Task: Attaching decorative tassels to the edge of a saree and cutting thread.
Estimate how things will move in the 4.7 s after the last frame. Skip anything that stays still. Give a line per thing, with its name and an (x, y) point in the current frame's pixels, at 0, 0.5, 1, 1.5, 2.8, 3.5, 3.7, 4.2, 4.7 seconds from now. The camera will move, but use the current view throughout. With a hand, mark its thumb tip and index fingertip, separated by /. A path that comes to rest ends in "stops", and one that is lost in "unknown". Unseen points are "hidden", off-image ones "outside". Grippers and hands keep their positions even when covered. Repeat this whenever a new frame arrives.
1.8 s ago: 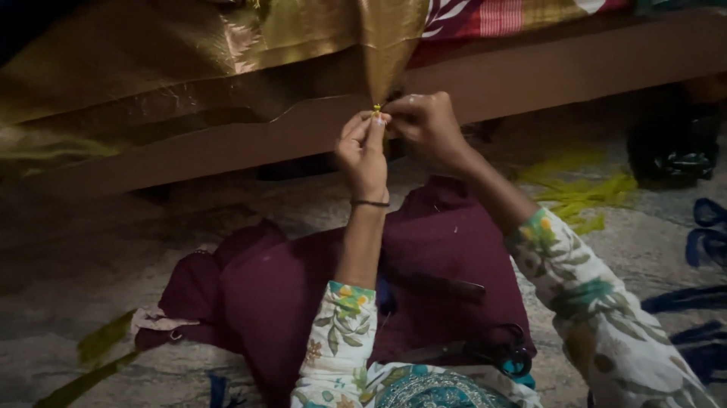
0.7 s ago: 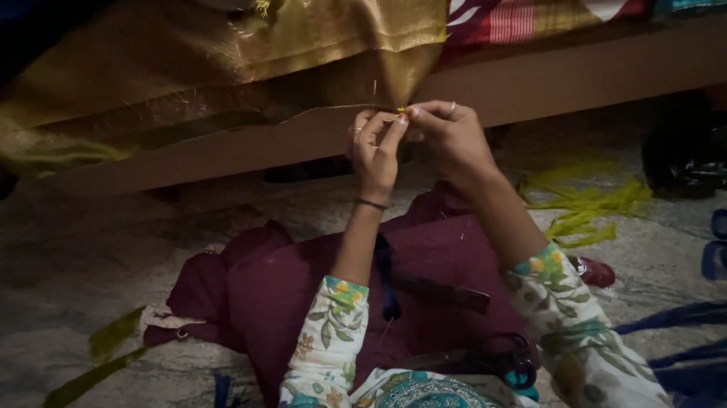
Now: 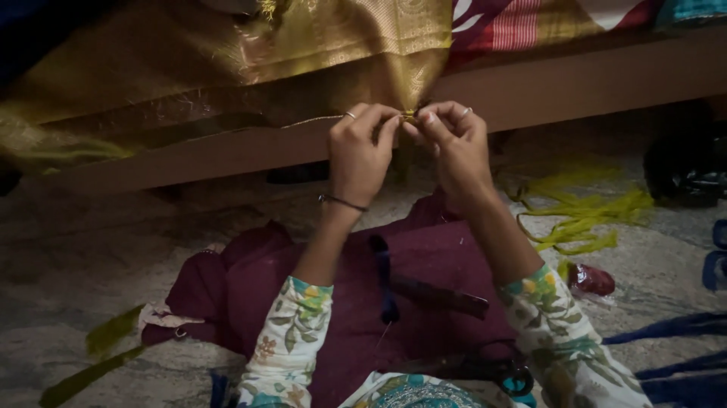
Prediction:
yellow thread bundle with needle: hidden (400, 164) (403, 164) (401, 162) hidden hidden (404, 164) (416, 148) (411, 171)
left hand: (398, 115)/(396, 110) (401, 121)/(400, 117) (397, 116)/(397, 116) (391, 111)/(389, 116) (398, 111)/(395, 109) (399, 111)/(395, 112) (401, 113)/(398, 115) (392, 106)/(407, 116) (417, 102)/(420, 124)
right hand: (424, 115)/(421, 115) (416, 119)/(415, 110) (410, 126)/(412, 113) (418, 120)/(418, 121) (411, 110)/(413, 102) (422, 123)/(415, 119) (421, 118)/(417, 116) (449, 105)/(448, 98) (433, 108)/(434, 109)

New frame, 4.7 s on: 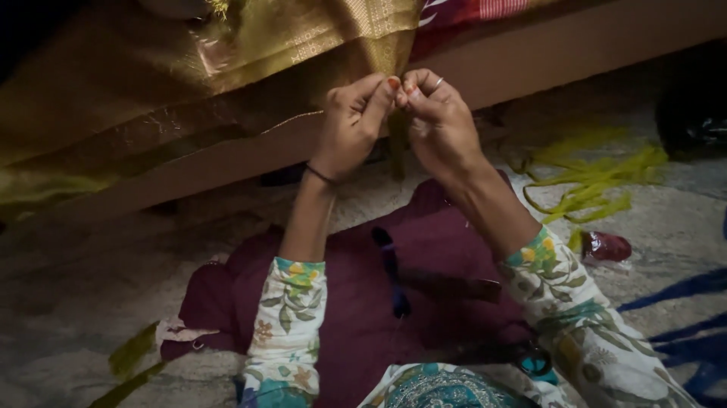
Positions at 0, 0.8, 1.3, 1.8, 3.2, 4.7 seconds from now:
gold silk saree with tassels: (210, 82) (206, 73) (217, 63) (215, 71) (200, 74) (215, 73)
black-handled scissors: (486, 348) (472, 336) (479, 303) (449, 176) (464, 154) (468, 110)
yellow thread bundle with needle: (396, 153) (391, 137) (388, 129) hidden (372, 122) (379, 143)
left hand: (392, 83)/(400, 105) (375, 92)/(362, 103) (359, 104)/(363, 103) (354, 108)/(358, 110) (359, 98)/(337, 94) (375, 117)/(389, 120)
right hand: (410, 87)/(411, 88) (499, 336)/(491, 328) (509, 325)/(517, 311) (478, 211)/(485, 223) (488, 196)/(498, 203) (511, 151)/(516, 106)

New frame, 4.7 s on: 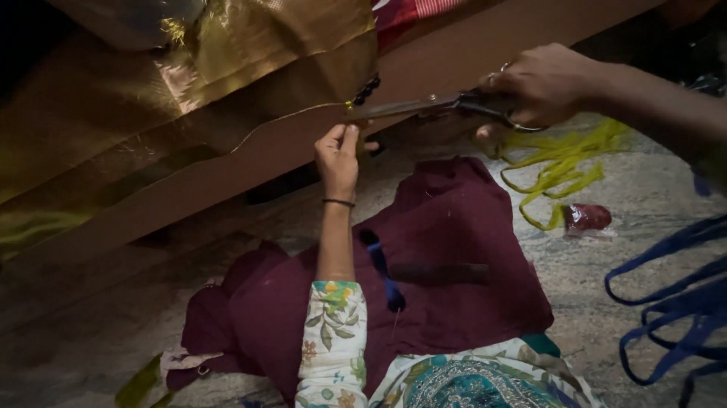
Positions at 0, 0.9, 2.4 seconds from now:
gold silk saree with tassels: (187, 100) (193, 100) (187, 133)
black-handled scissors: (441, 104) (436, 109) (451, 325)
yellow thread bundle with needle: (360, 147) (362, 152) (411, 221)
left hand: (352, 123)/(367, 125) (351, 125)/(366, 124) (320, 180)/(331, 171)
right hand: (488, 138)/(486, 96) (490, 144)/(494, 103) (446, 237)/(448, 235)

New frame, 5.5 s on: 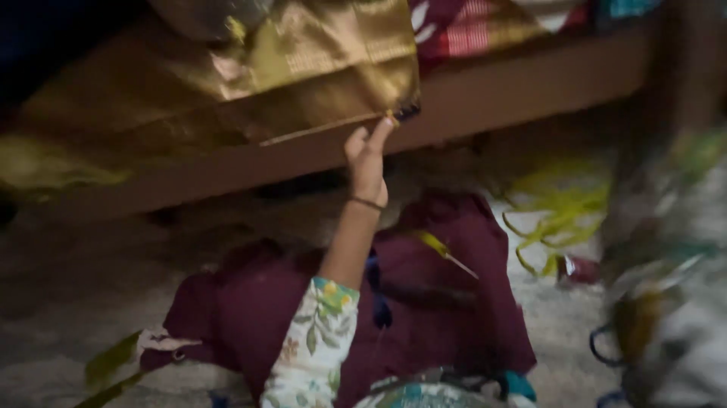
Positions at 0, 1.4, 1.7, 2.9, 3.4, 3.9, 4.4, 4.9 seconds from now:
gold silk saree with tassels: (227, 88) (201, 93) (205, 92) (210, 93) (213, 95) (210, 91) (211, 96) (217, 91)
left hand: (386, 118)/(390, 124) (318, 121)/(364, 98) (327, 122)/(374, 105) (367, 121)/(380, 115) (362, 122)/(385, 117) (372, 118)/(397, 111) (404, 123)/(412, 120) (374, 125)/(381, 122)

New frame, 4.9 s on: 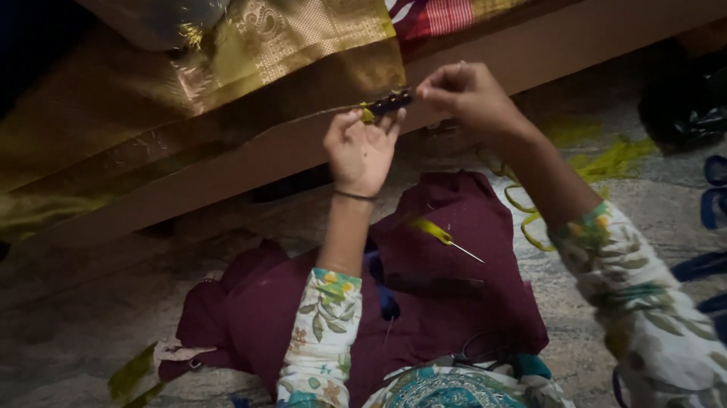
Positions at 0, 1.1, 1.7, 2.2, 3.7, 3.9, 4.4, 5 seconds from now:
gold silk saree with tassels: (200, 100) (202, 101) (204, 102) (208, 97) (206, 104) (206, 101) (208, 104) (188, 113)
black-handled scissors: (454, 357) (480, 355) (523, 215) (519, 113) (512, 104) (514, 103) (556, 149) (467, 344)
left hand: (359, 112)/(366, 108) (401, 91)/(405, 89) (395, 98)/(398, 94) (399, 96)/(400, 94) (406, 101)/(406, 97) (407, 101)/(408, 95) (402, 98)/(408, 92) (408, 103)/(420, 98)
right hand: (425, 99)/(423, 100) (509, 358)/(496, 347) (529, 225)/(546, 217) (578, 136)/(568, 104) (610, 112)/(586, 76) (608, 110)/(580, 74) (561, 170)/(570, 150) (494, 361)/(496, 333)

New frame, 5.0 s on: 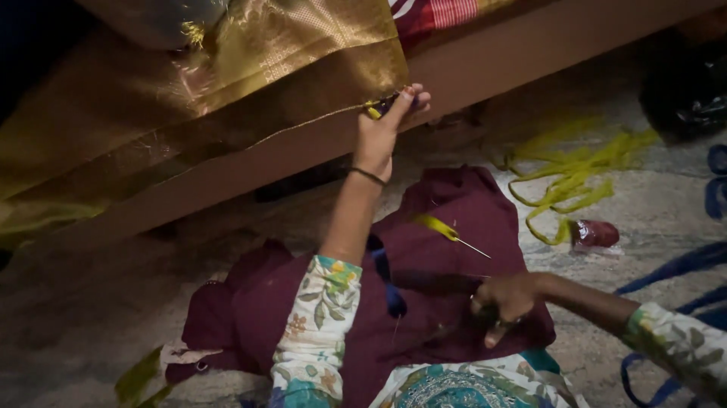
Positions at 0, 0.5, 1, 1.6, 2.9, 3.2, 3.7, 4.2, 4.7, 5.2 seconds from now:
gold silk saree with tassels: (201, 99) (203, 100) (205, 100) (205, 96) (209, 91) (209, 88) (205, 92) (215, 101) (204, 91) (211, 87)
black-handled scissors: (463, 324) (456, 325) (456, 325) (456, 325) (456, 325) (456, 325) (456, 325) (456, 325) (459, 324) (476, 308)
left hand: (408, 92)/(420, 88) (408, 106)/(421, 107) (395, 128)/(400, 128) (386, 100)/(398, 94) (349, 112)/(379, 99) (333, 104)/(354, 106) (373, 101)/(383, 109) (383, 123)/(390, 122) (342, 88)/(342, 96) (367, 92)/(367, 94)
right hand: (492, 347)/(495, 322) (438, 122)/(432, 117) (411, 100)/(404, 107) (428, 79)/(423, 83) (442, 171)/(440, 169) (446, 233)/(448, 233) (433, 247)/(435, 241) (402, 121)/(398, 115) (496, 328)/(485, 318) (520, 321)/(517, 301)

